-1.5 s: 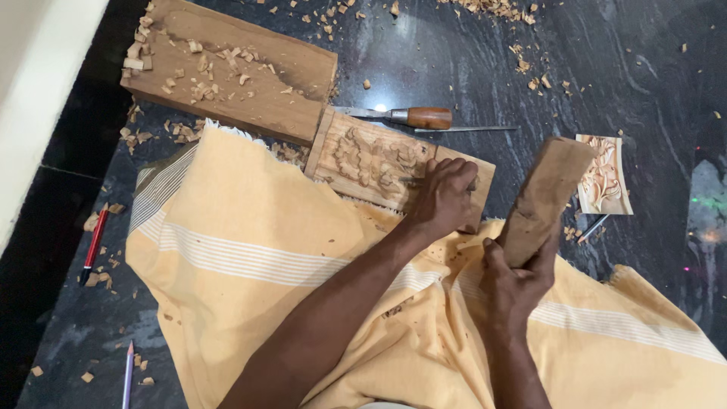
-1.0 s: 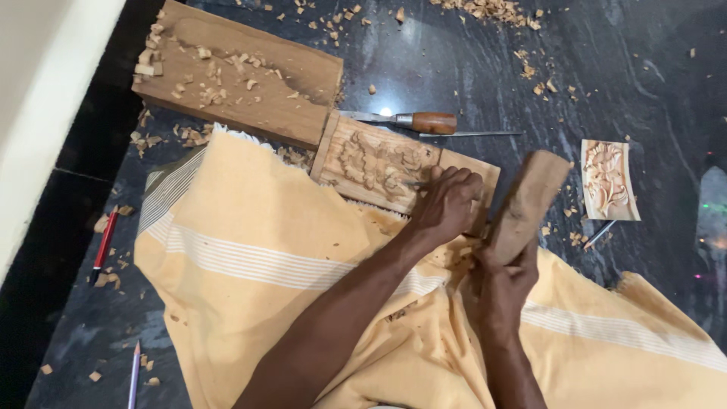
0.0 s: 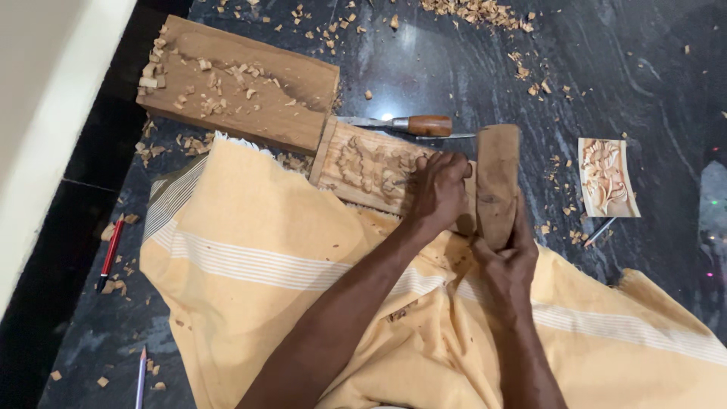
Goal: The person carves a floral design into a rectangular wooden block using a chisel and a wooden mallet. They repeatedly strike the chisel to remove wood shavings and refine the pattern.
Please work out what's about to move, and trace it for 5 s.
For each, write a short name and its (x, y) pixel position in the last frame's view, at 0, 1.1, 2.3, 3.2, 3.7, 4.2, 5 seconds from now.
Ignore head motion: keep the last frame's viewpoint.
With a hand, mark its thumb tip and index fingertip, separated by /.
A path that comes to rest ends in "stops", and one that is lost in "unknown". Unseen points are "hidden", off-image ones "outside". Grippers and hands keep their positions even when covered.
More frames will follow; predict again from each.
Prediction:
wooden mallet: (496, 190) (492, 203) (456, 144) (482, 127) (488, 134) (467, 148) (503, 200)
small carving chisel with dark handle: (437, 172) (359, 155) (374, 160) (375, 158) (370, 154) (390, 166) (349, 155)
left hand: (460, 182)/(466, 176) (377, 167)/(371, 169) (392, 167)/(385, 166) (395, 169)/(388, 167) (391, 158)/(388, 167) (404, 173)/(396, 167) (364, 135)/(368, 149)
right hand: (478, 238)/(512, 188) (472, 240)/(489, 205) (450, 208)/(506, 148) (472, 204)/(557, 144) (478, 203)/(547, 139) (468, 214)/(535, 158) (482, 217)/(489, 214)

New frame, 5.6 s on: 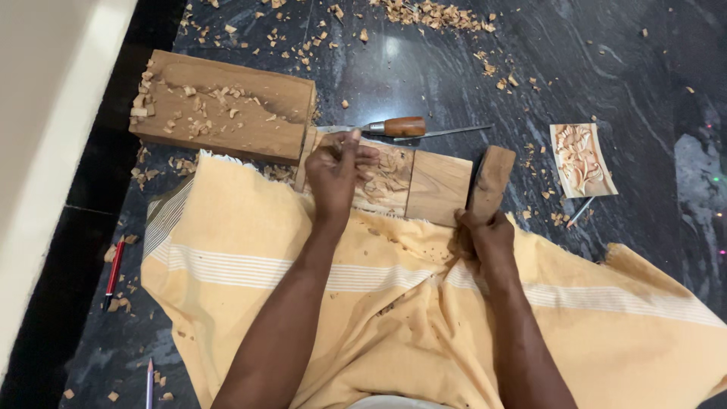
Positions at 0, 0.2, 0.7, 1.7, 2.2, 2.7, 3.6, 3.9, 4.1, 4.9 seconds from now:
small carving chisel with dark handle: (336, 153) (330, 152) (332, 147) (439, 194) (490, 216) (468, 197) (472, 185) (474, 175) (471, 174) (464, 177)
wooden block with floral carving: (387, 178) (387, 178) (387, 178) (387, 178) (387, 178) (398, 178) (448, 141) (437, 148) (422, 157) (393, 153)
flat chisel with orange handle: (379, 127) (379, 127) (379, 127) (379, 127) (379, 127) (379, 127) (395, 115) (392, 112) (372, 96) (334, 81)
thin metal carving tool: (445, 133) (445, 133) (445, 133) (445, 133) (445, 133) (445, 133) (459, 79) (474, 66) (400, 61) (400, 61)
left hand: (355, 137)/(360, 137) (334, 124)/(351, 142) (329, 118)/(339, 129) (364, 136)/(359, 118) (444, 204)/(463, 146) (372, 211)/(359, 136) (437, 198)/(389, 132) (431, 226)/(386, 169) (438, 252)/(403, 233) (440, 226)/(455, 184)
right hand: (460, 208)/(466, 214) (470, 214)/(503, 184) (405, 229)/(413, 232) (448, 197)/(467, 172) (498, 184)/(480, 190) (448, 202)/(480, 204) (459, 186)/(469, 183) (454, 175)/(461, 182) (449, 175)/(458, 166) (459, 184)/(460, 179)

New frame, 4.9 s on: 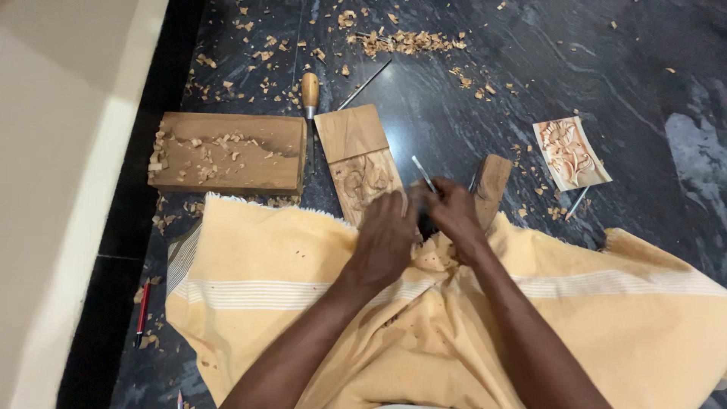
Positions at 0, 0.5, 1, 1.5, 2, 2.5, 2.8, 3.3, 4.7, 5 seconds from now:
wooden mallet: (488, 195) (486, 198) (491, 210) (519, 197) (474, 178) (468, 188) (506, 178) (540, 170) (521, 175) (491, 177)
small carving chisel with dark handle: (429, 183) (422, 193) (402, 165) (395, 169) (396, 170) (394, 174) (394, 166) stops
left hand: (405, 229)/(411, 189) (462, 218)/(468, 165) (427, 170)/(436, 154) (426, 164)/(424, 158) (425, 168)/(425, 163) (422, 171)/(425, 166) (425, 170)/(429, 164) (421, 165)/(425, 163) stops
right hand: (425, 190)/(428, 185) (461, 202)/(461, 183) (456, 209)/(481, 201) (482, 198)/(491, 191) (447, 202)/(469, 156) (439, 205)/(454, 171) (449, 196)/(466, 173) (471, 185)/(504, 158) (457, 191)/(486, 164) (438, 195)/(470, 162)

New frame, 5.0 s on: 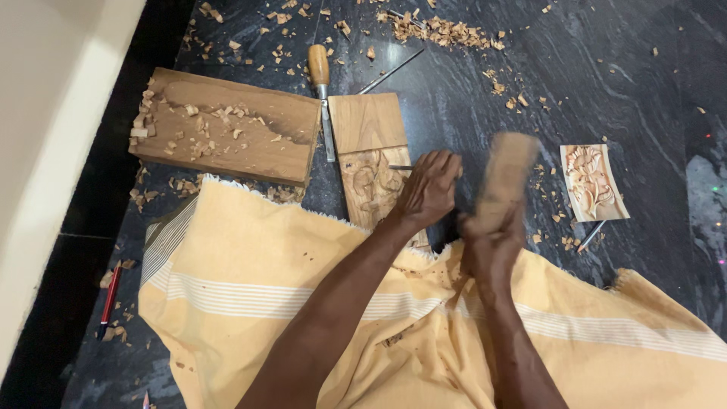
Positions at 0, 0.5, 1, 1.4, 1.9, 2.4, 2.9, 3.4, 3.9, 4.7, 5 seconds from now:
wooden mallet: (502, 191) (475, 198) (530, 192) (484, 189) (531, 194) (479, 188) (519, 188) (533, 177) (497, 181) (529, 169) (497, 171)
right hand: (469, 213)/(512, 183) (455, 228)/(481, 197) (490, 217)/(525, 190) (457, 223)/(498, 188) (489, 214)/(521, 194) (468, 221)/(506, 182) (479, 216)/(515, 185) (489, 207)/(535, 172) (464, 213)/(488, 185) (491, 201)/(533, 165) (465, 208)/(495, 169)

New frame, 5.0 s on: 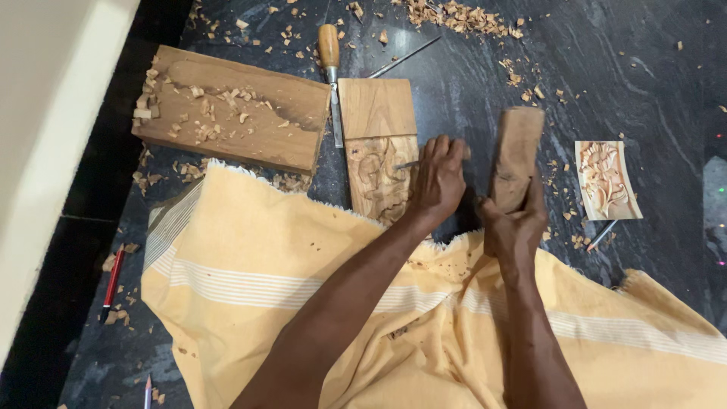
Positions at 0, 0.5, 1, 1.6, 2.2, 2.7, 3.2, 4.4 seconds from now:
wooden mallet: (513, 166) (523, 173) (526, 151) (493, 168) (494, 195) (495, 196) (494, 194) (450, 121)
small carving chisel with dark handle: (431, 160) (446, 164) (428, 153) (424, 160) (379, 130) (367, 136) (365, 137) (402, 137)
left hand: (453, 164)/(459, 156) (474, 174)/(484, 156) (453, 155)/(458, 138) (451, 162)/(455, 153) (389, 122)/(386, 123) (378, 138)/(380, 138) (379, 144)/(379, 146) (408, 147)/(405, 136)
right hand: (478, 203)/(512, 164) (494, 204)/(520, 174) (494, 189)/(543, 144) (481, 205)/(511, 160) (476, 221)/(490, 201) (481, 223)/(494, 200) (480, 223)/(493, 201) (487, 155)/(487, 101)

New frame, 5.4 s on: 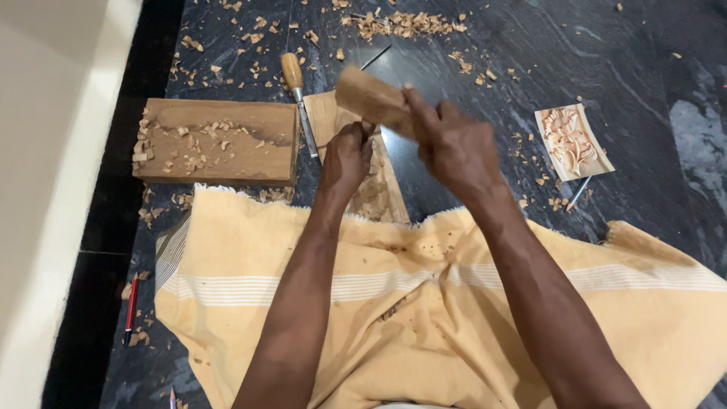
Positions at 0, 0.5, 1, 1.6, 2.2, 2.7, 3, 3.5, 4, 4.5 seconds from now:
wooden mallet: (384, 105) (449, 63) (428, 86) (386, 104) (487, 135) (488, 125) (486, 123) (390, 112) (441, 105) (456, 122)
small carving chisel with dark handle: (366, 132) (351, 127) (343, 125) (369, 133) (339, 139) (346, 135) (350, 133) (359, 135) (360, 141) (349, 130)
left hand: (368, 139)/(365, 131) (363, 137)/(355, 134) (359, 138)/(358, 137) (371, 142)/(367, 136) (351, 139)/(352, 144) (359, 141)/(361, 143) (363, 146)/(358, 144) (370, 145)/(365, 142) (369, 151)/(361, 147) (362, 144)/(361, 142)
right hand: (428, 126)/(422, 69) (448, 112)/(490, 42) (441, 134)/(462, 74) (429, 132)/(425, 76) (462, 179)/(493, 137) (462, 176)/(501, 127) (460, 175)/(500, 127) (432, 141)/(424, 87) (450, 164)/(474, 100) (457, 176)/(491, 117)

